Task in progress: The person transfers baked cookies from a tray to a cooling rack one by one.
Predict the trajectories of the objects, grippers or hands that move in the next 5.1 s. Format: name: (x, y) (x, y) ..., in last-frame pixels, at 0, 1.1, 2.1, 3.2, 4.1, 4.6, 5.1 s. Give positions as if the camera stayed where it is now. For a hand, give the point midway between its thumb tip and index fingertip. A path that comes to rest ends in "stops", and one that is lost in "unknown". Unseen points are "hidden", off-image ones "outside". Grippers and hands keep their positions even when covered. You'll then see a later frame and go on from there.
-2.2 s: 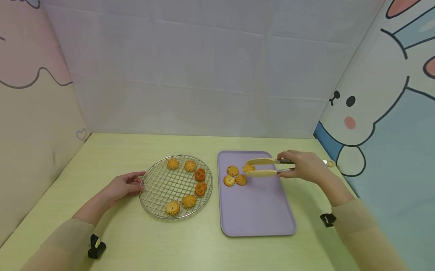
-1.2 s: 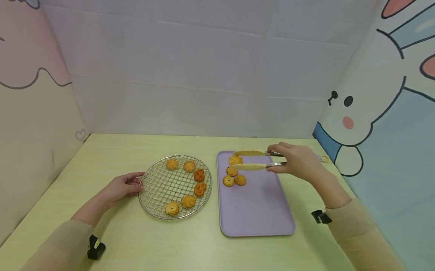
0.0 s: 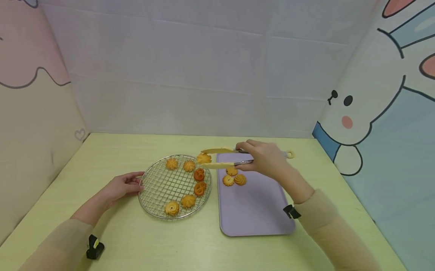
yellow-tipped metal tongs: (237, 157) (212, 166) (208, 172) (214, 170) (233, 165) (244, 164) (255, 166)
golden star-ridged cookie: (204, 159) (182, 169) (183, 176) stops
right hand: (236, 160) (209, 168) (205, 174) (211, 171) (231, 168) (242, 167) (253, 169)

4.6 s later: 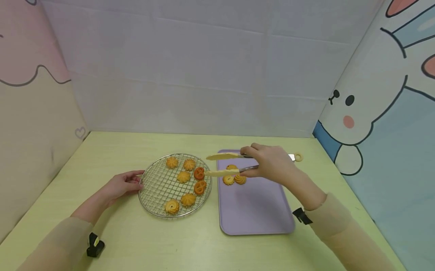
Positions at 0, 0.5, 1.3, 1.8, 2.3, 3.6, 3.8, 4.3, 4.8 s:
yellow-tipped metal tongs: (243, 163) (253, 165) (265, 170) (270, 174) stops
right hand: (240, 166) (251, 169) (264, 173) (267, 177) stops

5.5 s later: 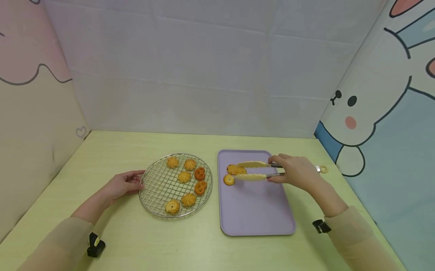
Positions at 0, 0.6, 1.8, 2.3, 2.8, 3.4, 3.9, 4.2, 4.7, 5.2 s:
yellow-tipped metal tongs: (270, 171) (262, 164) (230, 168) (215, 172) (206, 178) (201, 183) (200, 182) (200, 182) (205, 178) (214, 173)
golden swirl cookie: (240, 171) (230, 164) (198, 169) (183, 174) (176, 184) (174, 188) stops
right hand: (268, 174) (260, 168) (229, 169) (212, 174) (202, 180) (197, 184) (196, 184) (196, 183) (202, 180) (212, 175)

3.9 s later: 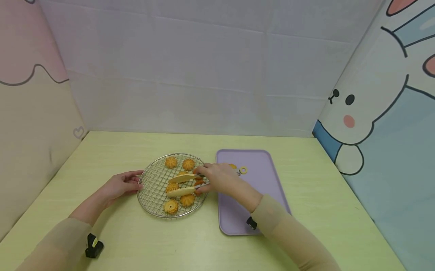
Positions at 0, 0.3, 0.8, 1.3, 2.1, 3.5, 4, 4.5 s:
yellow-tipped metal tongs: (199, 182) (199, 182) (204, 178) (213, 172) (229, 169) (261, 170) (260, 176) (255, 180)
right hand: (195, 184) (195, 183) (200, 179) (211, 174) (229, 170) (259, 172) (257, 178) (253, 182)

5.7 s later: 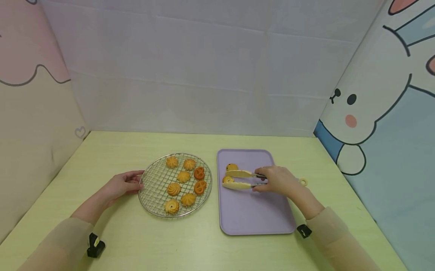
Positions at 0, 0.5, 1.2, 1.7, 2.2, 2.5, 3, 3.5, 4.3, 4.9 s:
yellow-tipped metal tongs: (256, 181) (256, 181) (257, 176) (253, 173) (242, 171) (230, 170) (210, 177) (195, 185) (184, 190) (184, 190)
pale ring cookie with center hole: (228, 181) (228, 180) (228, 177) (221, 174) (210, 172) (197, 171) (176, 178) (162, 188) (157, 195) (157, 196)
right hand: (254, 183) (253, 183) (254, 179) (251, 176) (240, 175) (228, 175) (208, 179) (192, 187) (182, 193) (182, 193)

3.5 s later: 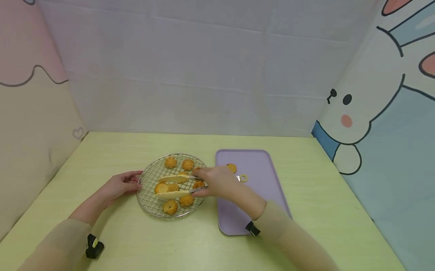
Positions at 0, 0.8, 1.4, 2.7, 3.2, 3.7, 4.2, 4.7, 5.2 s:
yellow-tipped metal tongs: (194, 185) (183, 191) (182, 190) (209, 175) (225, 168) (239, 164) (249, 163) (255, 165) (256, 167)
pale ring cookie with center hole: (161, 188) (156, 195) stops
right hand: (191, 186) (181, 193) (181, 193) (207, 178) (224, 172) (237, 168) (247, 166) (252, 168) (253, 169)

